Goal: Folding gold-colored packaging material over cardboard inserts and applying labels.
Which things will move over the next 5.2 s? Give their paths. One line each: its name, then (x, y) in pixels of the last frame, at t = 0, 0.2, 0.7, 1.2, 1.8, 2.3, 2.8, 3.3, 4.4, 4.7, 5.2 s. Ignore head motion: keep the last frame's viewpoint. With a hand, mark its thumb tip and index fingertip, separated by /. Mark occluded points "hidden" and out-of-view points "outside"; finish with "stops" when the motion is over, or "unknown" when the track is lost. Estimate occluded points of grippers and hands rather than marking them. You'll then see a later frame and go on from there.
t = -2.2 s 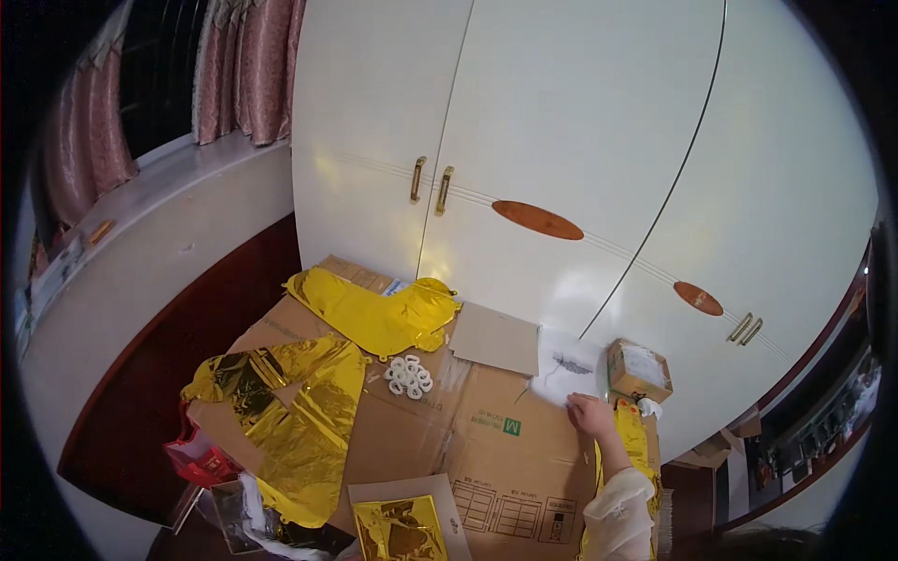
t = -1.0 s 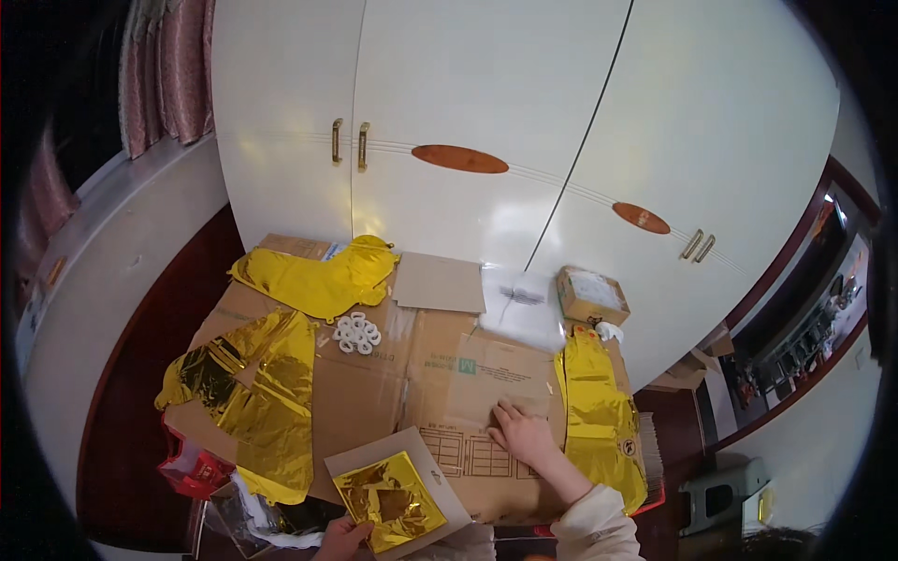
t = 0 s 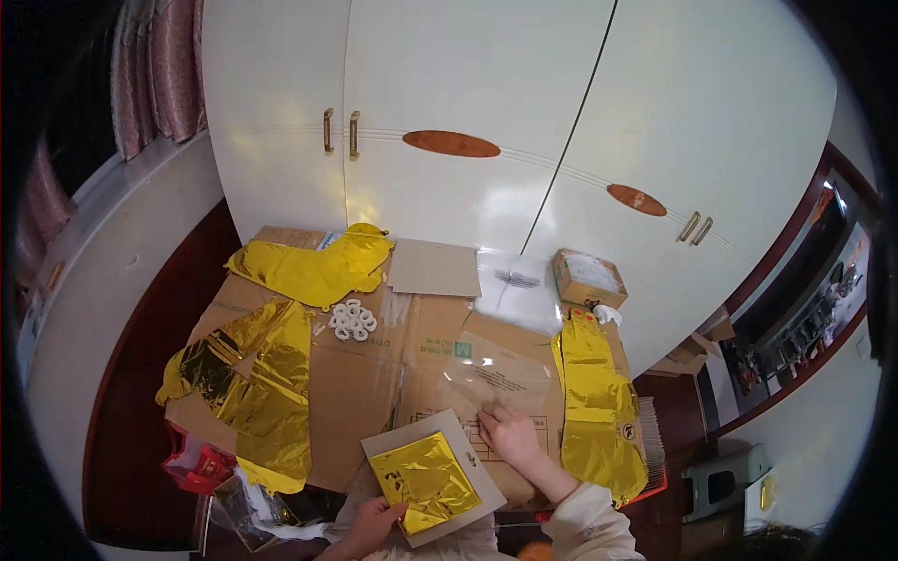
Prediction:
cardboard insert with folded gold foil balloon: (432, 477) (434, 479) (427, 460) (437, 450) (435, 440) (435, 434) (429, 456) (431, 449) (424, 443) (424, 442) (435, 437)
clear plastic bag with warning text: (495, 381) (492, 386) (488, 403) (479, 414) (460, 421) (443, 429) (429, 455) (431, 449) (424, 445) (424, 444) (435, 439)
left hand: (404, 503)/(411, 507) (402, 503)/(410, 504) (410, 492)/(417, 494) (425, 484)/(435, 483) (423, 478)/(432, 477) (427, 472)/(435, 478) (414, 502)/(425, 509) (419, 504)/(430, 509) outside outside/(358, 554) outside/(372, 549)
right hand: (483, 427)/(483, 417) (481, 424)/(482, 418) (470, 435)/(471, 430) (455, 451)/(456, 446) (440, 455)/(441, 449) (423, 469)/(427, 463) (425, 497)/(426, 489) (428, 502)/(425, 485) (455, 494)/(450, 477) (455, 492)/(452, 476) (461, 493)/(458, 476)

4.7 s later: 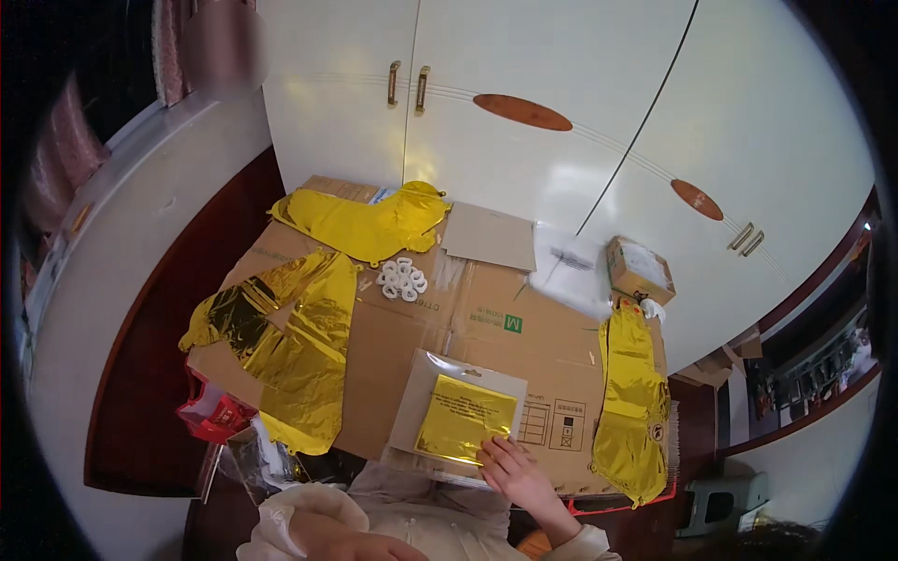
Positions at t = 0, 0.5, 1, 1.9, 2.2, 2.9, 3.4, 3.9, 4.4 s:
cardboard insert with folded gold foil balloon: (460, 415) (472, 411) (474, 410) (482, 408) (484, 409) (491, 390) stops
clear plastic bag with warning text: (460, 418) (472, 414) (474, 413) (481, 411) (482, 412) (490, 395) stops
small white ribbon coil: hidden hidden hidden hidden (386, 271) (485, 432) hidden hidden hidden
left hand: outside/(399, 541) outside/(417, 537) (485, 433)/(483, 396) (402, 292)/(401, 292) (398, 288)/(397, 288) (467, 453)/(476, 436) (488, 471)/(482, 438) (463, 453)/(463, 423) (451, 338)/(439, 334)
right hand: (483, 471)/(483, 455) (488, 473)/(489, 455) (487, 434)/(500, 404) (475, 459)/(491, 421) (482, 466)/(482, 443) (506, 441)/(506, 423) (496, 448)/(495, 429) (487, 420)/(497, 397) (466, 415)/(476, 384)

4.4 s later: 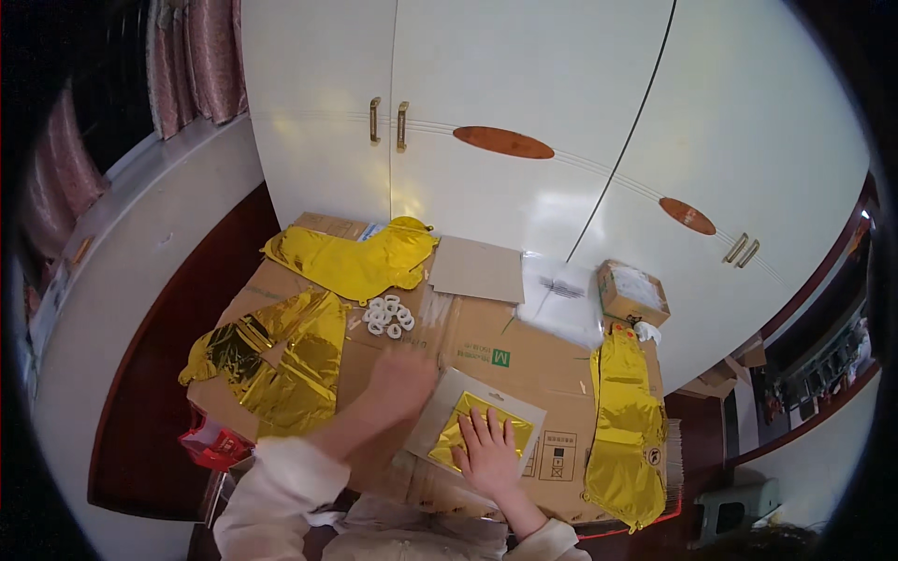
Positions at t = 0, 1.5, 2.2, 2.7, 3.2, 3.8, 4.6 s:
left hand: (435, 374)/(425, 370) (400, 477)/(388, 480) (405, 469)/(406, 466) (410, 461)/(406, 461) (418, 455)/(420, 443) (415, 466)/(427, 453) (410, 471)/(427, 454)
right hand: (454, 447)/(465, 416) (445, 456)/(464, 415) (444, 455)/(446, 424) (442, 456)/(434, 429) (444, 460)/(450, 420) (422, 491)/(423, 477) (442, 493)/(447, 488)

